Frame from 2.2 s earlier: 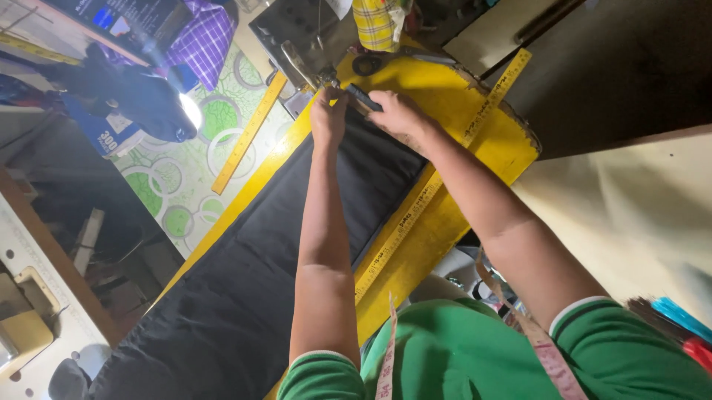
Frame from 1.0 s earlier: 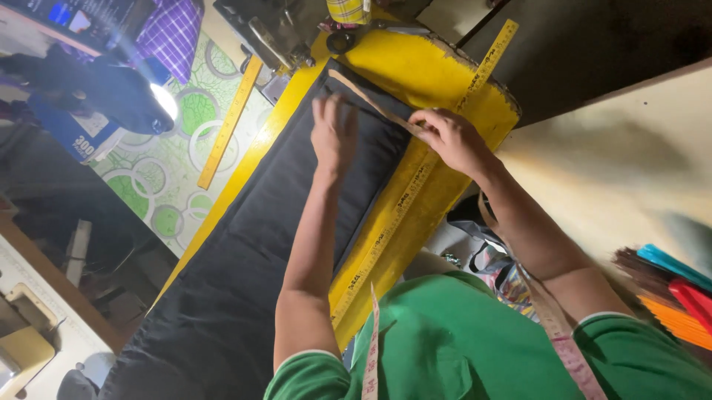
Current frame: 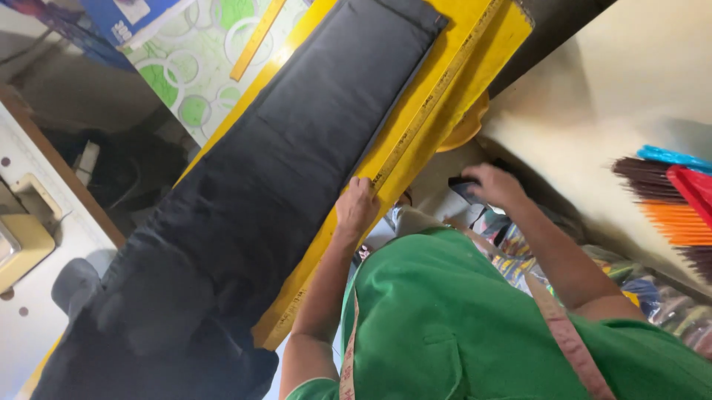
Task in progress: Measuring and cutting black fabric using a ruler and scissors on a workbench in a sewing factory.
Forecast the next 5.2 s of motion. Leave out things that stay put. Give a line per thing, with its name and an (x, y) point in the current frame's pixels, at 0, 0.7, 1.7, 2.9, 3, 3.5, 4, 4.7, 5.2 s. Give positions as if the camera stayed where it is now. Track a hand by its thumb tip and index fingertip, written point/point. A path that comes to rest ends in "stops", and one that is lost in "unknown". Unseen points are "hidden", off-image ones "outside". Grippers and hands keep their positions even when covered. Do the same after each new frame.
long yellow ruler with black writing: (384, 172) (358, 190) (360, 208) (389, 164) (397, 149) (427, 94) (425, 77) (420, 108) (411, 102)
left hand: (374, 197)/(367, 188) (318, 252)/(317, 237) (319, 259)/(312, 247) (314, 252)/(315, 254) (317, 263)/(316, 256) (332, 250)/(320, 252) (321, 267)/(306, 263) (304, 284)/(291, 279) (312, 262)/(299, 254)
right hand: (469, 191)/(464, 174) (413, 95)/(404, 71) (401, 118)/(394, 94) (397, 128)/(378, 127) (407, 112)/(386, 111) (421, 99)/(400, 94) (420, 75)/(398, 76) (422, 98)/(402, 90) (426, 71)/(407, 68)

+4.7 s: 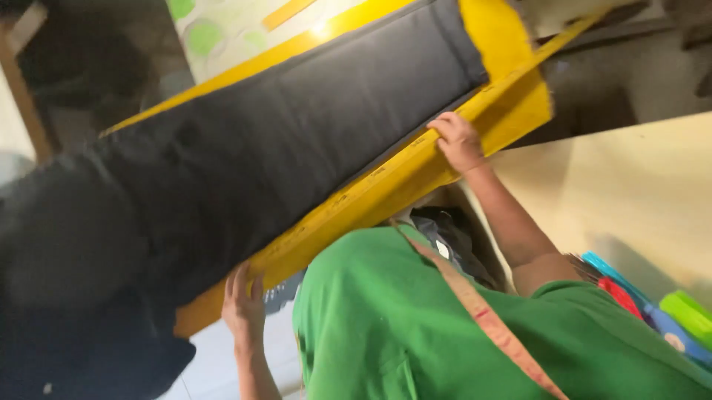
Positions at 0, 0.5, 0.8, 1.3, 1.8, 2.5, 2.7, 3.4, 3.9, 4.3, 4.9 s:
long yellow ruler with black writing: (423, 139) (425, 127) (427, 127) (444, 121) (436, 115) (420, 126) (415, 129) (414, 127) (414, 127) (418, 125) (419, 124)
left hand: (257, 275)/(245, 265) (273, 254)/(263, 242) (278, 245)/(269, 230) (302, 246)/(289, 237) (288, 238)/(279, 229) (289, 242)/(276, 239) (285, 246)/(278, 243) (281, 239)/(274, 235) (280, 237)/(273, 236) (280, 244)/(275, 232) (281, 249)/(274, 233)
right hand: (442, 139)/(429, 123) (456, 116)/(442, 106) (463, 114)/(447, 103) (472, 110)/(471, 94) (466, 103)/(468, 91) (459, 110)/(460, 95) (458, 110)/(458, 93) (458, 107)/(458, 95) (456, 108)/(458, 96) (445, 109)/(460, 91) (421, 125)/(461, 88)

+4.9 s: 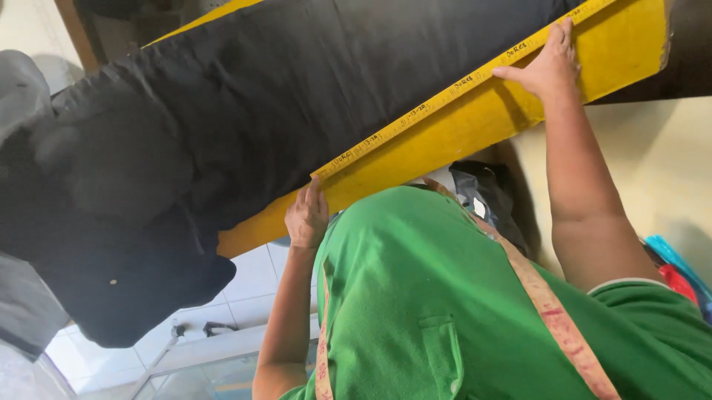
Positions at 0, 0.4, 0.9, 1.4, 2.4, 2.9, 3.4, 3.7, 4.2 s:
long yellow ruler with black writing: (495, 67) (510, 60) (522, 55) (514, 58) (524, 55) (574, 28) (601, 15) (582, 26) (540, 43)
left hand: (319, 194)/(315, 177) (317, 197)/(313, 177) (316, 196)/(315, 176) (323, 194)/(318, 185) (468, 72)/(470, 76) (516, 47)/(508, 45) outside (551, 13)/(544, 20) (393, 118)/(390, 123)

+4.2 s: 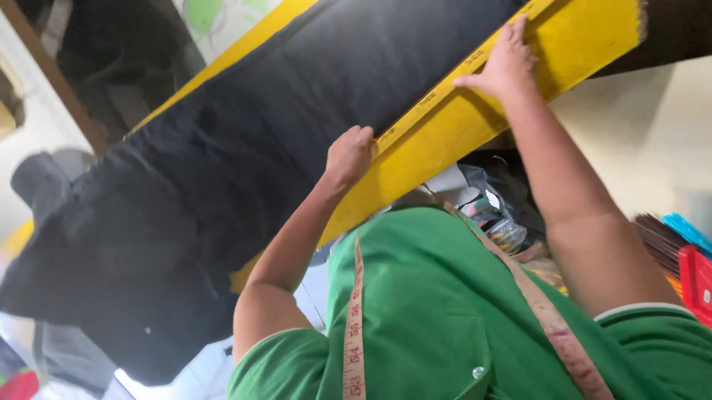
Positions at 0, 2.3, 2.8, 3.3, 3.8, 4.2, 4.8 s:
long yellow ruler with black writing: (489, 50) (460, 77) (449, 103) stops
round red tailor's chalk: hidden (271, 233) (269, 238) (251, 241) (268, 237) (300, 210) (302, 211)
left hand: (366, 142)/(364, 148) (267, 237)/(271, 237) (268, 241)/(270, 238) (251, 243)/(248, 238) (270, 237)/(265, 235) (299, 213)/(298, 210) (283, 229)/(285, 232)
right hand: (452, 79)/(513, 19) (444, 91)/(439, 60) (395, 168)/(385, 154) (319, 229)/(301, 210) (314, 237)/(297, 219) (318, 233)/(306, 212) (321, 231)/(308, 215)

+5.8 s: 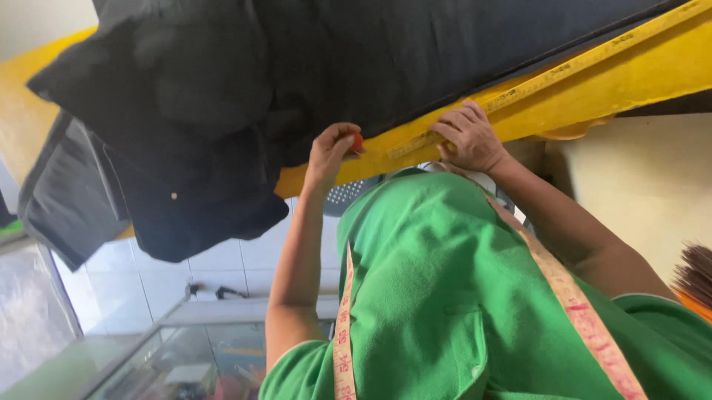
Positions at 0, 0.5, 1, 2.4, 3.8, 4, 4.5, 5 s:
long yellow ruler with black writing: (601, 52) (633, 40) (525, 54) (333, 17) (331, 23) stops
round red tailor's chalk: (356, 141) hidden hidden hidden (316, 88) stops
pink and black handled scissors: hidden hidden hidden outside outside outside outside (444, 50)
left hand: (353, 138)/(358, 131) (427, 148)/(423, 130) (331, 160)/(320, 155) (212, 214)/(203, 215) (402, 100)/(393, 78) (404, 96)/(393, 77) (421, 69)/(418, 54) (391, 76)/(405, 65)
right hand: (432, 144)/(431, 124) (439, 136)/(438, 120) (471, 129)/(474, 110) (478, 107)/(484, 95) outside outside outside (457, 54)/(474, 37)

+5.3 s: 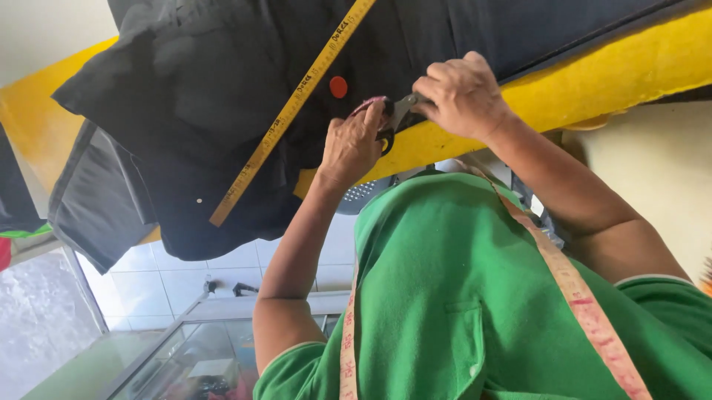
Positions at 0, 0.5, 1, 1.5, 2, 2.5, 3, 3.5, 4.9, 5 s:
pink and black handled scissors: (398, 111) (349, 154) (353, 184) (361, 174) (368, 167) (372, 153) (371, 149) (376, 146) (380, 136) (381, 135)
left hand: (372, 139)/(382, 105) (352, 188)/(347, 154) (337, 215)/(345, 198) (344, 209)/(350, 199) (354, 199)/(357, 190) (355, 184)/(359, 168) (347, 180)/(357, 163) (356, 172)/(365, 162) (360, 164)/(376, 146) (361, 164)/(375, 146)
right hand: (413, 104)/(425, 91) (475, 110)/(491, 103) (439, 101)/(448, 95) (406, 116)/(415, 112) (409, 118)/(418, 115) (407, 120)/(415, 112) (407, 121)/(415, 115) (409, 124)/(417, 115) (425, 112)/(430, 109) (424, 112)/(429, 110)

